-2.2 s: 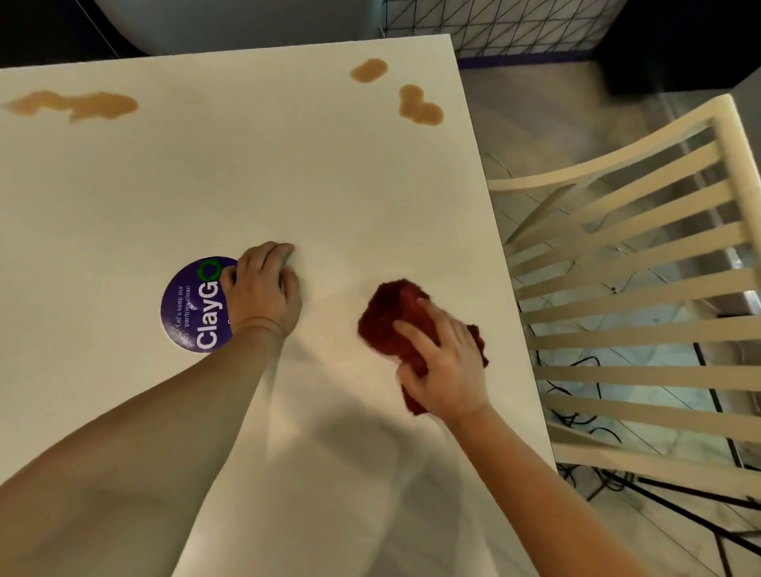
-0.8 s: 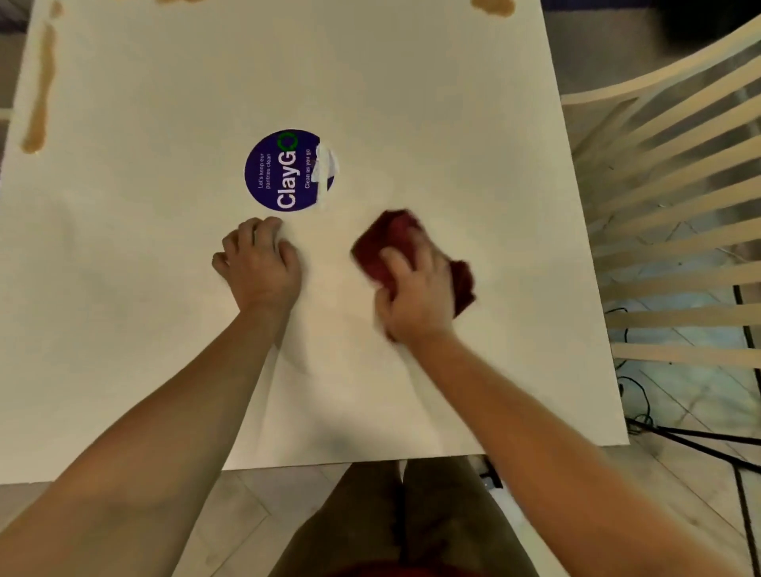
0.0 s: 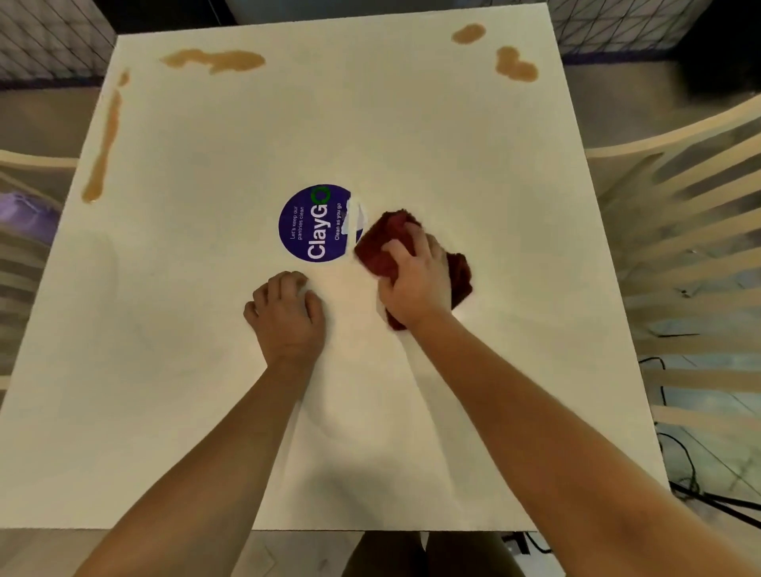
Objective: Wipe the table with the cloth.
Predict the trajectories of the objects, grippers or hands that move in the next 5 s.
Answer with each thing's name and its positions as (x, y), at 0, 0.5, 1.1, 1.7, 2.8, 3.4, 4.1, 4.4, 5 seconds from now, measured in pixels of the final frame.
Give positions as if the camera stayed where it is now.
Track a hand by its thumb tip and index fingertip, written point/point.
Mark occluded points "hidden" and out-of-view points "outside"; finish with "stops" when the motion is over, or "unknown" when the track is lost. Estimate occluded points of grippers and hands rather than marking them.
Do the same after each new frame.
dark red cloth: (408, 258) (511, 246) (564, 138) (446, 82) (537, 59) (481, 118) (391, 101) (436, 159) (455, 214)
left hand: (304, 298)/(300, 283) (380, 216)/(379, 202) (369, 110)/(358, 94) (371, 105)/(353, 98) (355, 111)/(354, 101) (350, 117)/(353, 104) (342, 115)/(341, 81) (348, 117)/(351, 97) (259, 258)/(271, 241)
right hand: (391, 275)/(390, 247) (493, 257)/(501, 227) (546, 132)/(568, 109) (434, 95)/(434, 73) (521, 64)/(530, 45) (467, 135)/(464, 109) (378, 113)/(367, 92) (421, 178)/(416, 156) (432, 225)/(438, 200)

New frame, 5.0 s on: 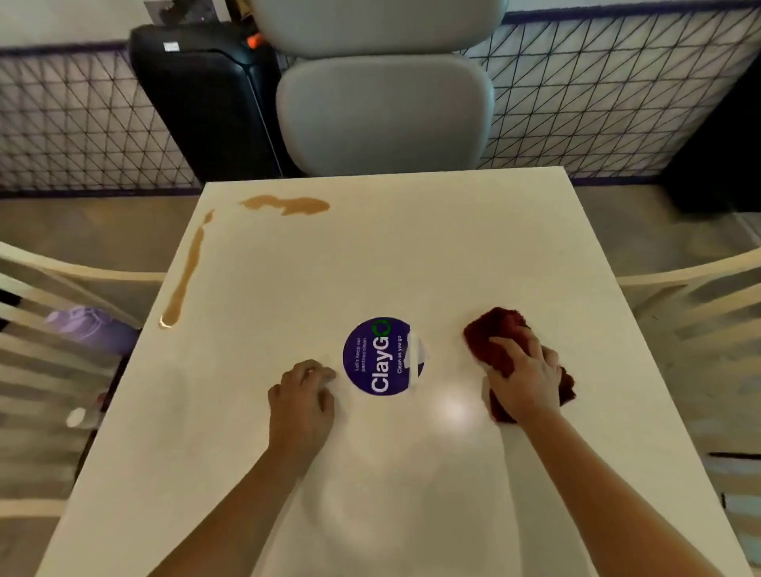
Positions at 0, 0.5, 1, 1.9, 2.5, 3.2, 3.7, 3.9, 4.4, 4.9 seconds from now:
dark red cloth: (511, 355) (467, 456) (361, 499) (169, 526) (249, 399) (209, 385) (176, 339) (191, 305) (233, 218) (214, 228)
left hand: (322, 395)/(334, 376) (343, 504)/(353, 478) (255, 522)/(261, 493) (67, 502)/(79, 469) (72, 478)/(88, 464) (236, 375)/(222, 354) (178, 312)/(175, 298) (195, 280)/(194, 269) (238, 203)/(222, 197) (222, 221)/(212, 199)
right hand: (489, 364)/(492, 339) (452, 476)/(435, 439) (340, 520)/(334, 478) (159, 549)/(165, 514) (227, 408)/(236, 376) (300, 333)/(287, 315) (353, 267)/(368, 249) (357, 262)/(373, 250) stops

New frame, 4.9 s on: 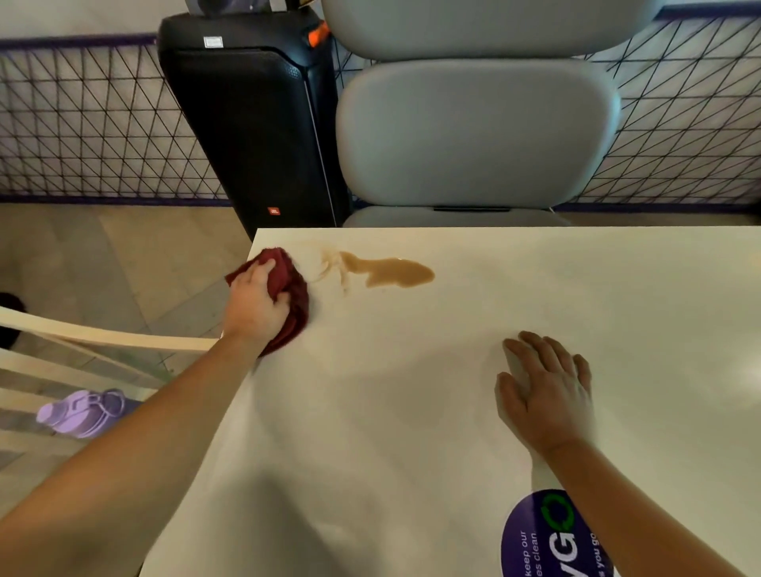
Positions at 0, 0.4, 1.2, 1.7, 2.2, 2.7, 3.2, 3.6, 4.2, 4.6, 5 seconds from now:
dark red cloth: (275, 297) (402, 302) (352, 327) (461, 386) (343, 274) (397, 258) (456, 430) (351, 312) (334, 456) (266, 376) outside
left hand: (286, 288)/(272, 255) (395, 314)/(400, 281) (348, 322)/(361, 300) (455, 408)/(473, 389) (371, 277)/(363, 256) (408, 250)/(404, 221) (476, 452)/(476, 433) (383, 308)/(374, 297) (338, 448)/(338, 426) (282, 375)/(275, 363) outside
right hand: (507, 373)/(511, 346) (509, 375)/(514, 347) (515, 377)/(515, 344) (525, 380)/(519, 345) (523, 378)/(516, 346) (534, 379)/(534, 342) (538, 378)/(537, 339) (537, 379)/(535, 340) (537, 382)/(534, 348) (537, 380)/(534, 347) (495, 432)/(481, 396)

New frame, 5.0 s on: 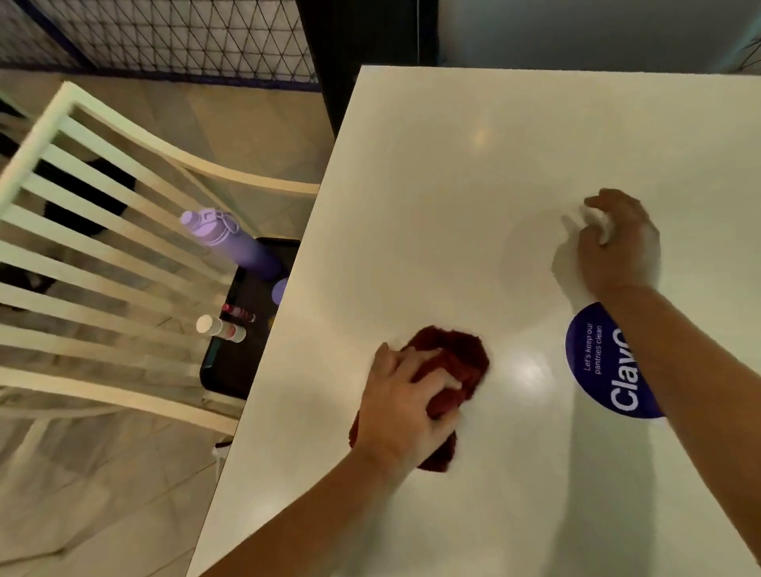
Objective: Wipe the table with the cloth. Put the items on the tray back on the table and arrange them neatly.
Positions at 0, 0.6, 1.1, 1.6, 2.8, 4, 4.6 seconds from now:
dark red cloth: (430, 393) (339, 371) (261, 458) outside outside (255, 362) (248, 363)
left hand: (446, 412)/(442, 394) (358, 381)/(350, 366) (276, 460)/(270, 434) (111, 542)/(111, 535) outside (222, 353)/(227, 349) (205, 331)/(201, 322)
right hand: (581, 239)/(569, 217) (480, 406)/(472, 377) (478, 417)/(468, 393) outside/(176, 553) outside (267, 366)/(274, 353) (275, 341)/(284, 327)

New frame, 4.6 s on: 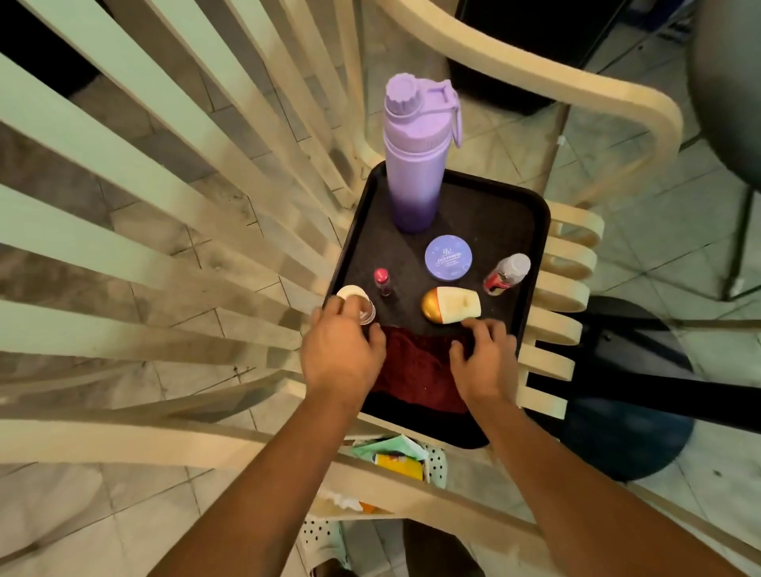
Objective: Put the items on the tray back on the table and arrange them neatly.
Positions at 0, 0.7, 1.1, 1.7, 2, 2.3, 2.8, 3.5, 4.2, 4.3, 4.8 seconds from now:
dark red cloth: (419, 370) (428, 384) stops
white bottle with pink label: (356, 305) (359, 300) (362, 307) hidden hidden hidden hidden outside outside stops
cream bottle with gold cap: (451, 305) (439, 306) (457, 308) outside hidden hidden outside outside outside stops
right hand: (458, 338)/(466, 315) (442, 321)/(441, 278) (461, 317)/(467, 294) unknown

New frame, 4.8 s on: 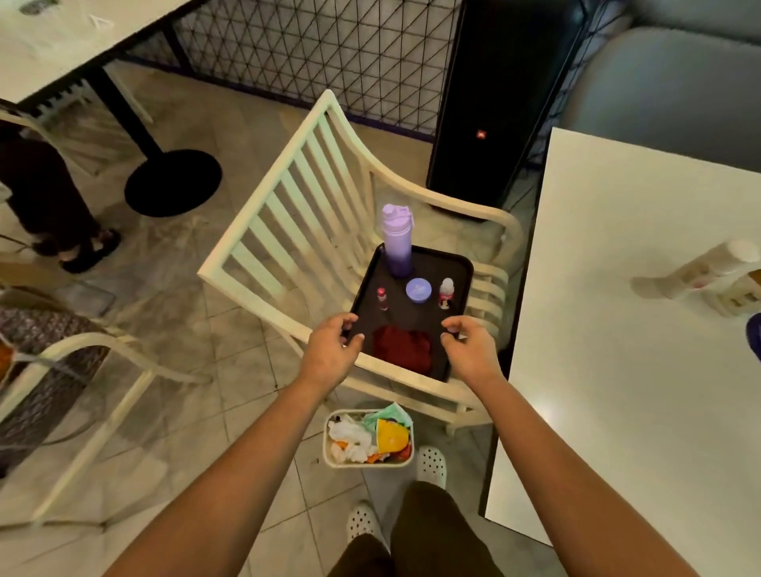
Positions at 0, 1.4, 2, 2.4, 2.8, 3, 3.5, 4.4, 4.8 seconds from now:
small pink lip tint tube: (383, 299) (384, 295) (418, 251) (552, 327) (678, 347) (695, 349) (685, 338) (671, 352) (671, 352)
clear bottle with red label: (446, 294) (445, 290) (480, 259) (643, 352) outside outside outside outside outside
left hand: (359, 334)/(354, 316) (387, 294)/(383, 289) (430, 247)/(423, 235) (570, 324)/(579, 302) (687, 357)/(702, 346) (698, 357)/(718, 350) (699, 353)/(701, 340) (505, 339)/(500, 325) (391, 335)/(391, 322)
right hand: (446, 335)/(443, 324) (435, 295)/(445, 284) (468, 268)/(481, 252) (623, 356)/(640, 347) (750, 384)/outside (751, 380)/outside (737, 370)/outside (581, 385)/(588, 366) (459, 377)/(463, 354)

